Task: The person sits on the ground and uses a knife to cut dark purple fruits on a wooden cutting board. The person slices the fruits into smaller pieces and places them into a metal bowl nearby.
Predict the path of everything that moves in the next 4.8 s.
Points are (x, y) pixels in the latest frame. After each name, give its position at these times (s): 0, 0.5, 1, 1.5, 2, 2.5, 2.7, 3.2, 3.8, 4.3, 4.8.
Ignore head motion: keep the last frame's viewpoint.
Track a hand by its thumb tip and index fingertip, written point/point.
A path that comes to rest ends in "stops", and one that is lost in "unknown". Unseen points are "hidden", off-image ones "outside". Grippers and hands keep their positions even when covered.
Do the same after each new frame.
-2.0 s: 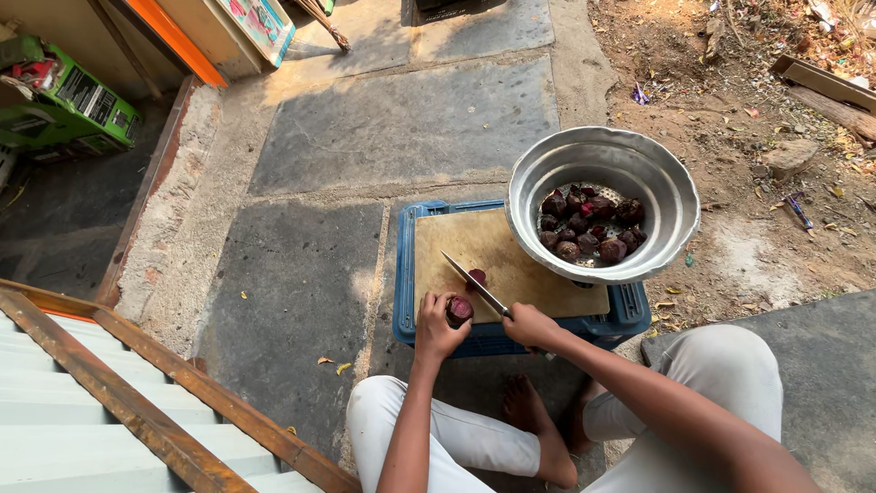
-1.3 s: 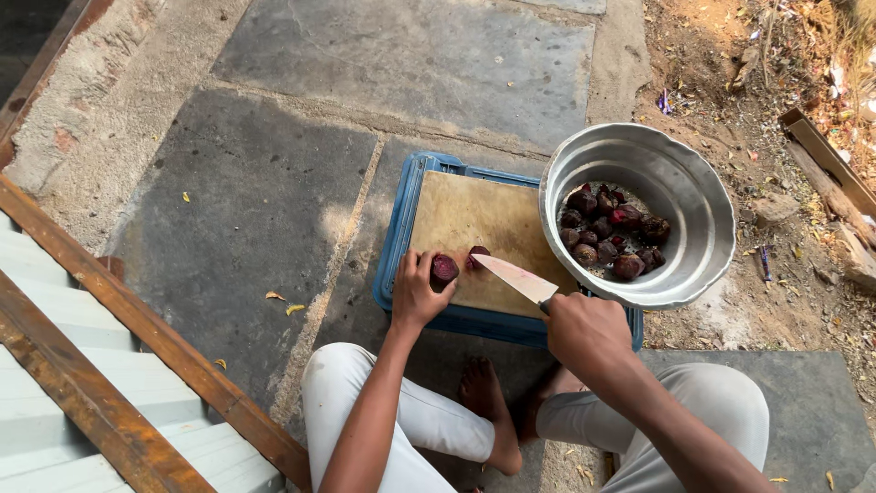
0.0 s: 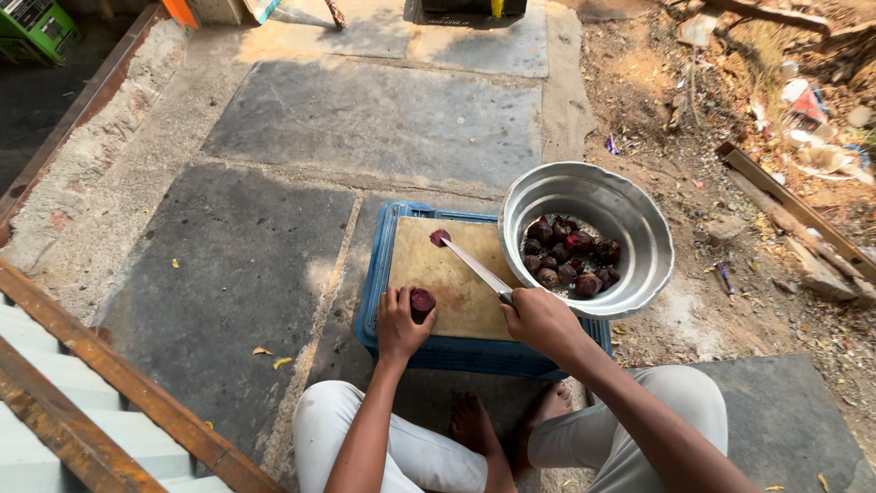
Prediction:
large kitchen knife with black handle: (489, 278) outside outside (777, 315) (597, 257) (499, 293) (488, 299) (472, 308) (450, 296) (472, 293) (463, 302)
thin round beetroot end slice: (439, 237) outside hidden hidden hidden hidden hidden hidden hidden hidden hidden
right hand: (503, 306)/(520, 312) outside outside (760, 368)/(735, 388) (600, 295)/(585, 325) (509, 312)/(508, 338) (496, 316)/(498, 342) (477, 329)/(478, 344) (457, 319)/(455, 332) (471, 313)/(471, 329) (464, 321)/(472, 337)

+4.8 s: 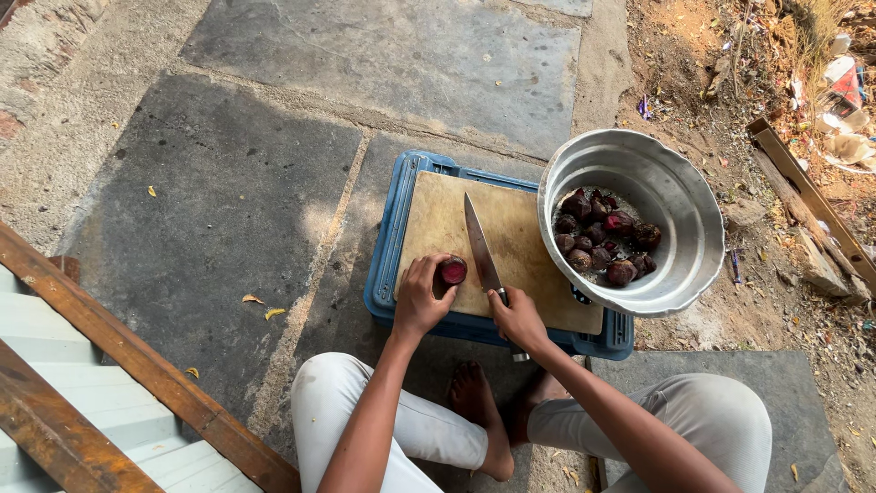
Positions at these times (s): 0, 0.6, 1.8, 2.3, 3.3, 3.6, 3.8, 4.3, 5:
large kitchen knife with black handle: (487, 270) (469, 261) (458, 259) (480, 301) (512, 256) (510, 257) (503, 256) (496, 264) (482, 265)
dark purple beetroot half: hidden hidden (466, 284) (466, 284) (528, 255) (519, 253) stops
right hand: (488, 291)/(493, 307) (473, 289)/(481, 294) (468, 288)/(479, 293) (492, 328)/(504, 336) (509, 292)/(524, 290) (508, 297)/(526, 291) (504, 296)/(520, 291) (497, 292)/(506, 299) (489, 292)/(498, 302)

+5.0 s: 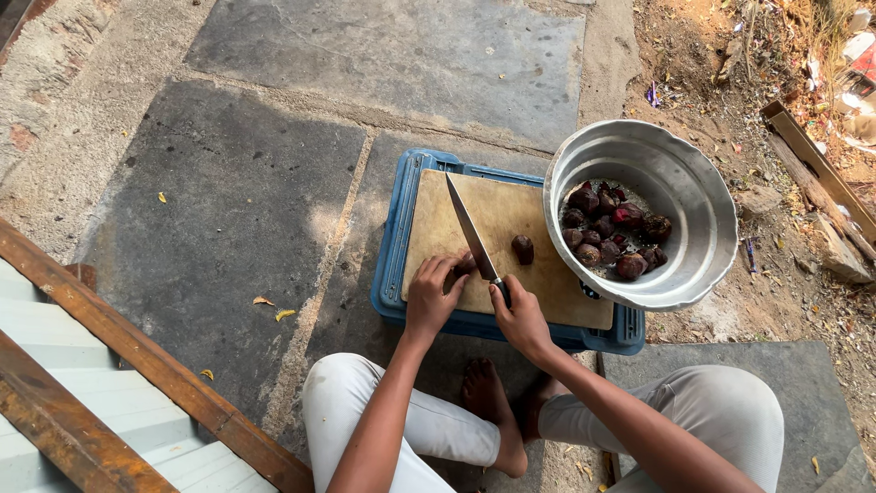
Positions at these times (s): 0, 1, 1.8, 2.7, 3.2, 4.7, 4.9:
large kitchen knife with black handle: (485, 260) (483, 262) (496, 295) (512, 260) (479, 259) (469, 262) (480, 291)
dark purple beetroot: (464, 264) (467, 275) (473, 272) (475, 268) (464, 269) (445, 264) (445, 263)
right hand: (491, 288)/(501, 297) (489, 290)/(499, 295) (503, 325)/(515, 321) (510, 289)/(516, 298) (486, 288)/(495, 290) (479, 295)/(488, 295) (486, 319)/(496, 317)

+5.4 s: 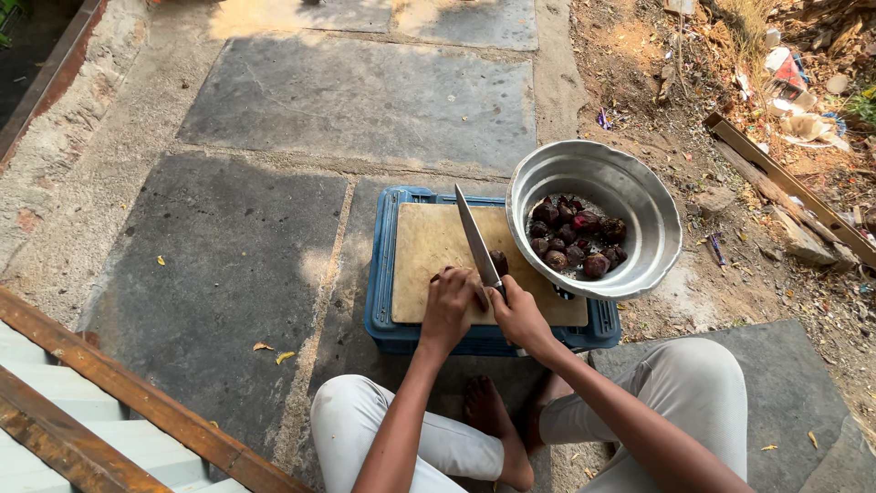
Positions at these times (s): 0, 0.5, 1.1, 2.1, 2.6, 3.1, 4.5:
large kitchen knife with black handle: (486, 266) (485, 275) (482, 305) (480, 288) (484, 301) (477, 294) (551, 231)
left hand: (462, 296)/(472, 280) (465, 299)/(461, 285) (464, 294)/(462, 285) (466, 298)/(466, 289) (467, 302)/(467, 294) (468, 305)/(468, 296) (469, 287)/(464, 254)
right hand: (491, 290)/(497, 296) (488, 297)/(498, 303) (490, 333)/(501, 331) (487, 320)/(498, 320) (490, 330)/(502, 331) (485, 325)/(495, 326) (548, 259)/(542, 266)

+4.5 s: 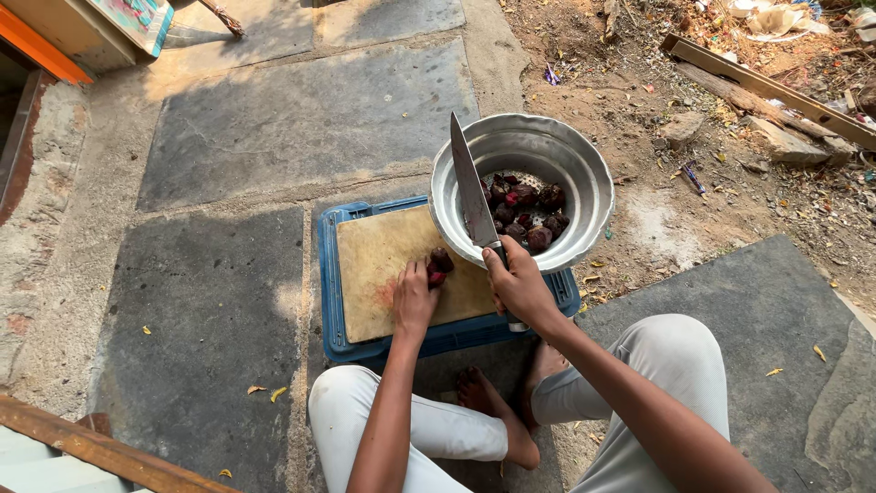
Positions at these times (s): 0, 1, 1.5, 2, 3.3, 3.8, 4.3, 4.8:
large kitchen knife with black handle: (482, 223) (513, 190) (570, 157) (596, 158) (510, 172) (419, 256) (422, 263) (417, 265)
dark purple beetroot: (433, 277) (430, 237) hidden hidden hidden hidden hidden hidden
dark purple beetroot half: (441, 259) (441, 259) (441, 259) (441, 259) (427, 274) (410, 280) stops
left hand: (436, 289)/(424, 258) (447, 233)/(438, 215) (459, 300)/(425, 264) (456, 292)/(460, 277) (436, 281)/(425, 266) (411, 286)/(403, 271) (409, 283)/(404, 272) (414, 284)/(413, 276)
right hand: (484, 251)/(483, 259) (512, 217)/(511, 231) (559, 184)/(553, 192) (583, 176)/(578, 188) (501, 199)/(501, 205) (431, 276)/(443, 278) (431, 280)/(444, 282) (428, 288)/(439, 287)

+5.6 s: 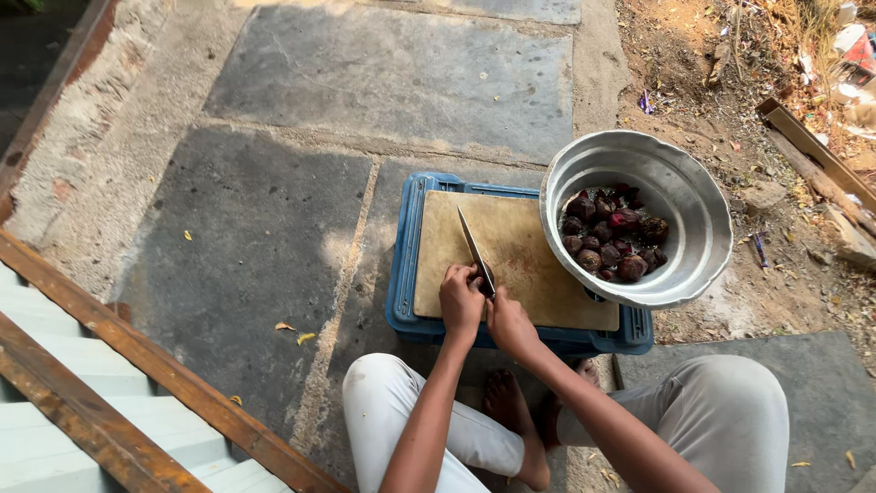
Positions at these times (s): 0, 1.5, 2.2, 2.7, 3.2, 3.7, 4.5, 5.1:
large kitchen knife with black handle: (483, 271) (543, 247) (503, 267) (515, 313) (492, 268) (494, 276) (526, 261) (554, 157)
dark purple beetroot half: (476, 279) (494, 282) (485, 281) (482, 279) (479, 281) (479, 282) (494, 274) (478, 248)
left hand: (475, 277)/(474, 269) (492, 294)/(492, 272) (488, 286)/(484, 277) (486, 280)/(478, 274) (477, 285)/(477, 274) (474, 284)/(476, 278) (496, 287)/(484, 252) (491, 245)/(485, 230)
right hand: (488, 303)/(499, 300) (542, 273)/(547, 283) (507, 289)/(514, 295) (521, 337)/(531, 336) (499, 293)/(509, 296) (499, 302)/(511, 304) (530, 283)/(533, 293) (550, 180)/(543, 196)

